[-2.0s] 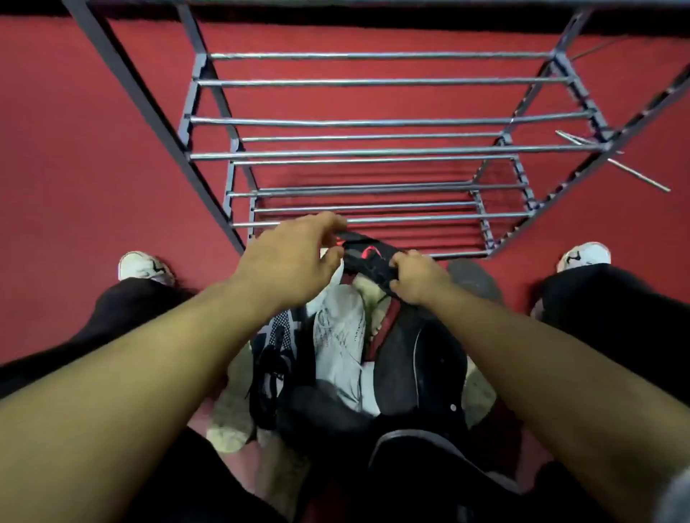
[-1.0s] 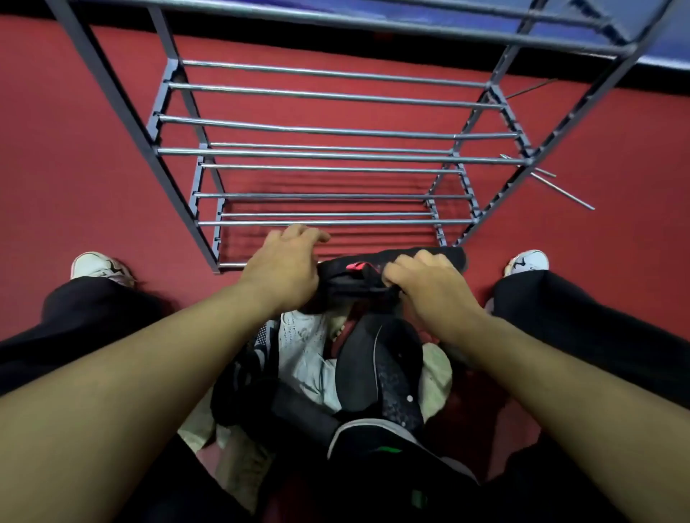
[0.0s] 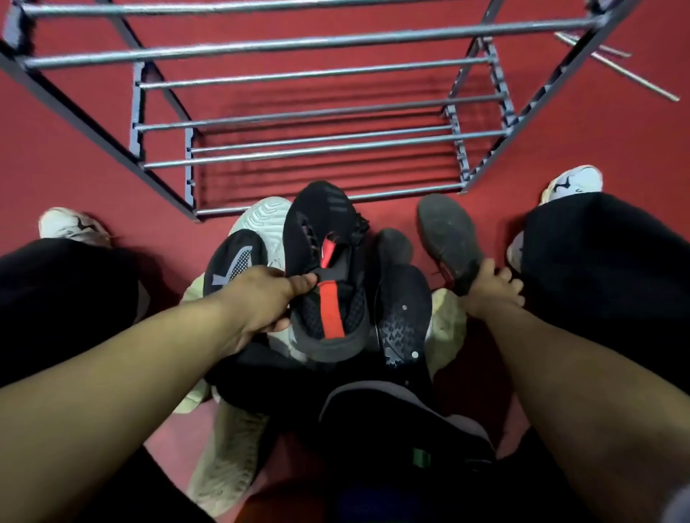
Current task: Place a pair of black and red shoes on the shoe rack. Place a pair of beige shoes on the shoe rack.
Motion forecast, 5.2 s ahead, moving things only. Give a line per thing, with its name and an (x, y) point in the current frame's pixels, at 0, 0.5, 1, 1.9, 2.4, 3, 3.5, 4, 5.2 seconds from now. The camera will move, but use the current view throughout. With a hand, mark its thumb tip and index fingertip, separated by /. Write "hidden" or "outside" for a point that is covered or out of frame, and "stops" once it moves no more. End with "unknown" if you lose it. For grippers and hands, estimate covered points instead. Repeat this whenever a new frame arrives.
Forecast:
black and red shoe: (326, 270) (326, 270) (284, 327) (348, 184) (371, 140) (367, 145) stops
black and red shoe: (450, 239) (454, 240) (391, 289) (418, 179) (416, 139) stops
beige shoe with round logo: (319, 248) (319, 248) (319, 248) (319, 248) (319, 248) (319, 248) (313, 230) (287, 216) (353, 312)
white shoe with black lettering: (264, 221) (264, 221) (264, 221) (264, 221) hidden hidden (261, 218) (235, 216) (280, 380)
left hand: (316, 273)/(310, 286) (320, 267)/(306, 290) (274, 342)/(272, 337) (347, 210)/(347, 206) (366, 176)/(369, 188) (292, 211)/(292, 201) (259, 221)/(239, 208) (259, 236)/(244, 226) (289, 344)/(306, 330)
right hand: (454, 295)/(485, 268) (470, 229)/(454, 260) (400, 319)/(403, 329) (437, 201)/(433, 194) (433, 168)/(432, 166) (379, 216)/(375, 228) (323, 221)/(339, 229) (300, 207)/(315, 202) (369, 340)/(391, 357)

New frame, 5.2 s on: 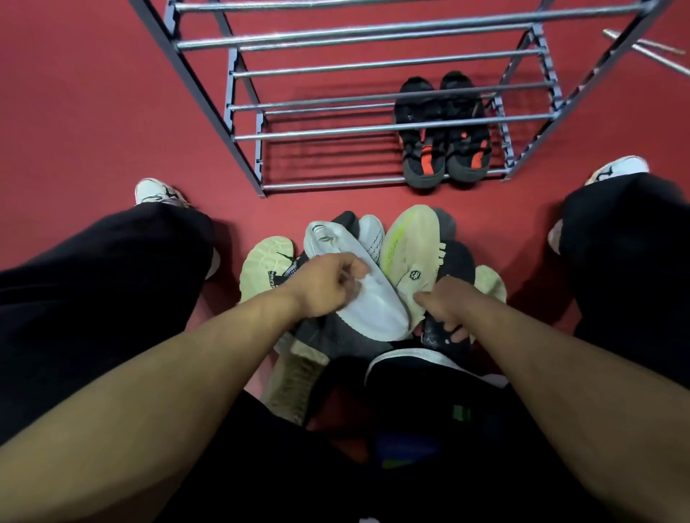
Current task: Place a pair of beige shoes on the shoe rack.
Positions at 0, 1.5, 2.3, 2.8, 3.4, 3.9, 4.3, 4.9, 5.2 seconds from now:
beige shoe with round logo: (411, 259) (368, 268) (371, 268) (360, 276) (368, 259) (406, 304) (403, 309) (377, 265) (379, 264)
beige shoe: (293, 383) (293, 383) (293, 383) (293, 383) (245, 293) (371, 248) (368, 242) (312, 233) (316, 226)
cream and grey lettered sneaker: (265, 270) (301, 207) (444, 246) (396, 228) (451, 297) stops
white shoe with black lettering: (361, 286) (303, 237) stops
left hand: (350, 287)/(365, 278) (311, 240)/(282, 232) (380, 290)/(344, 279) (273, 321)/(270, 315) (295, 303)/(286, 268) (341, 271)/(362, 269) (347, 290)/(348, 237) (309, 264)/(311, 261) (310, 254)/(317, 250)
right hand: (418, 295)/(437, 312) (379, 262)/(400, 239) (444, 227)/(454, 227) (404, 216)/(405, 236) (375, 267)/(392, 255) (395, 231)/(394, 256) (376, 247)/(381, 239) (400, 281)/(411, 274) (396, 264)/(410, 272)

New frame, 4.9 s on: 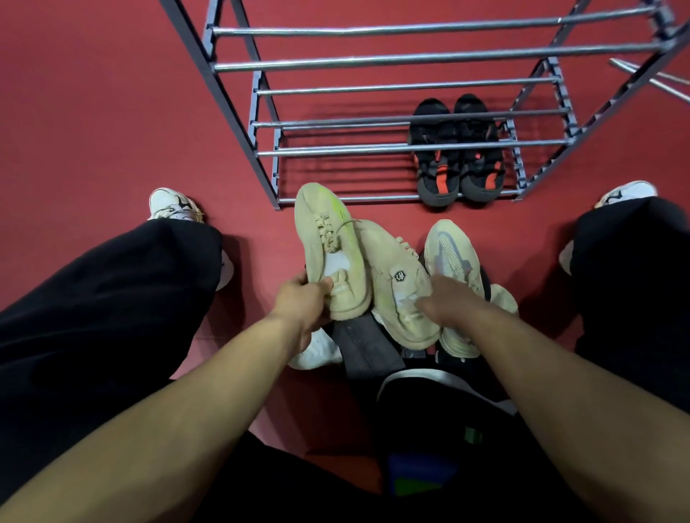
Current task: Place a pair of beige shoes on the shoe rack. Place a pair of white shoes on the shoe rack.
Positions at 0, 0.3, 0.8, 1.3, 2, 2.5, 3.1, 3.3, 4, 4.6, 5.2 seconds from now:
beige shoe with round logo: (397, 284) (400, 283) (396, 285) (385, 276) (330, 230) (331, 180) (331, 145) (330, 146) (331, 158) stops
beige shoe: (332, 250) (337, 243) (446, 232) (435, 252) (389, 181) (379, 174) (369, 147) (368, 146) (371, 162) stops
white shoe with black lettering: (343, 260) (343, 260) (343, 260) (343, 260) (343, 260) (343, 260) (343, 260) (343, 260) (343, 260) (379, 281) (355, 184)
left hand: (329, 281)/(330, 277) (331, 271)/(337, 266) (419, 307)/(380, 306) (369, 290)/(371, 285) (309, 247)/(311, 261) (316, 195)/(323, 206) (317, 171)/(317, 175) (316, 170)/(311, 180) (322, 202)/(321, 210) (332, 263)/(333, 217) (347, 180)/(346, 181)
right hand: (418, 300)/(427, 293) (414, 283)/(426, 291) (471, 256)/(470, 252) (454, 265)/(455, 272) (409, 196)/(405, 197) (396, 196)/(390, 195) (383, 175)/(382, 168) (381, 176)/(382, 171) (387, 239)/(400, 254) (418, 272)/(418, 260) (409, 239)/(424, 227)

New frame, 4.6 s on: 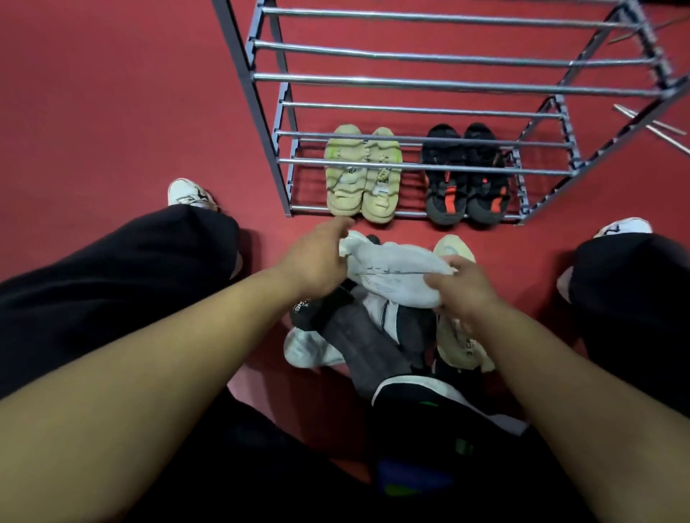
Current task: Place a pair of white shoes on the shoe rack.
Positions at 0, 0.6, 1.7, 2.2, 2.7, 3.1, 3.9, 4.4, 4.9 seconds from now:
white shoe with black lettering: (397, 271) (373, 194) (450, 276) (465, 270) (457, 281) (458, 276) (476, 220) (463, 216) (492, 185)
white shoe with green tag: (379, 311) (379, 311) (387, 290) (412, 300) (399, 299) (410, 293) (407, 208) (404, 208) (433, 183)
left hand: (344, 260)/(348, 217) (366, 183)/(365, 184) (365, 305)/(350, 306) (408, 305)/(395, 310) (374, 330)/(378, 331) (401, 322)/(404, 319) (387, 263)/(392, 242) (382, 261)/(390, 231) (413, 220)/(423, 214)
right hand: (423, 278)/(424, 267) (420, 243)/(433, 235) (468, 287)/(458, 288) (478, 295)/(466, 289) (473, 297)/(461, 296) (474, 291)/(462, 287) (493, 254)/(484, 240) (479, 249)/(474, 230) (512, 205)/(498, 199)

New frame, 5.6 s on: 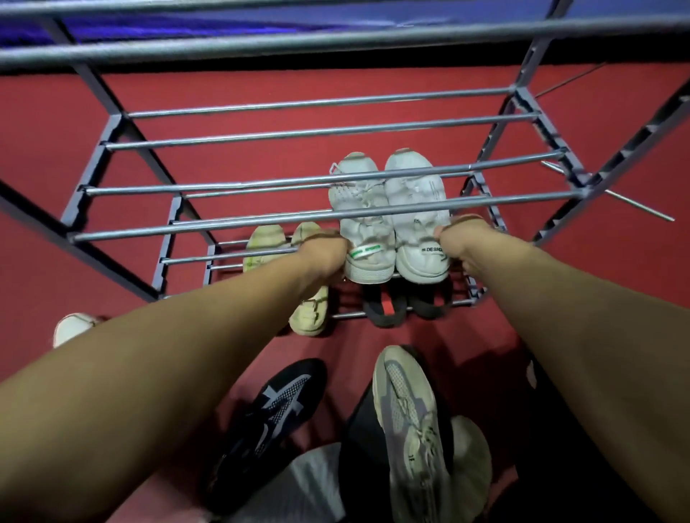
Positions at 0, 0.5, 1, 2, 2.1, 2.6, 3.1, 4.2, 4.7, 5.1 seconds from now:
white shoe with black lettering: (416, 258) (420, 222) (428, 222) (425, 238) (425, 237) (419, 252) (419, 252) (429, 222) (338, 232) (279, 232)
white shoe with green tag: (353, 261) (366, 222) (368, 221) (365, 228) stops
white shoe with black lettering: (296, 487) (296, 487) (296, 487) (296, 487) (315, 488) (278, 398) (347, 398) (285, 293) (233, 267) (225, 243)

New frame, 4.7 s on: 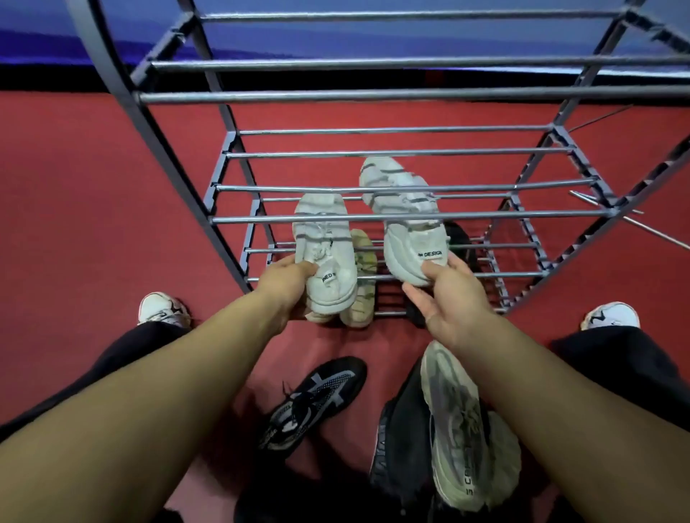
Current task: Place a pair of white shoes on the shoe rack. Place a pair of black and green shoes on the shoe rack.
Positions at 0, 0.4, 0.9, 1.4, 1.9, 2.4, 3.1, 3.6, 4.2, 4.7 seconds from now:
white shoe with black lettering: (413, 230) (356, 230) (352, 234) (357, 239) stops
white shoe with black lettering: (325, 252) (307, 237) stops
black and green shoe: outside outside outside outside outside outside (399, 418) (307, 431) (291, 437) (298, 471)
black and green shoe: (382, 448) (382, 448) (382, 448) (382, 448) (382, 448) (382, 448) (382, 448) (382, 448) (370, 450) outside
left hand: (316, 267)/(320, 260) (298, 251)/(297, 261) (293, 250)/(295, 258) (340, 337)/(323, 328) outside outside (366, 407)/(349, 422) (318, 463)/(292, 434) (315, 402)/(322, 391) (335, 414)/(383, 365)
right hand: (422, 266)/(433, 249) (364, 258)/(386, 250) (350, 276)/(369, 267) (405, 366)/(411, 346) (491, 474)/(487, 468) (461, 429)/(463, 431) (405, 424)/(396, 418) (376, 512)/(390, 503) (355, 478)/(406, 476) (405, 484)/(425, 467)

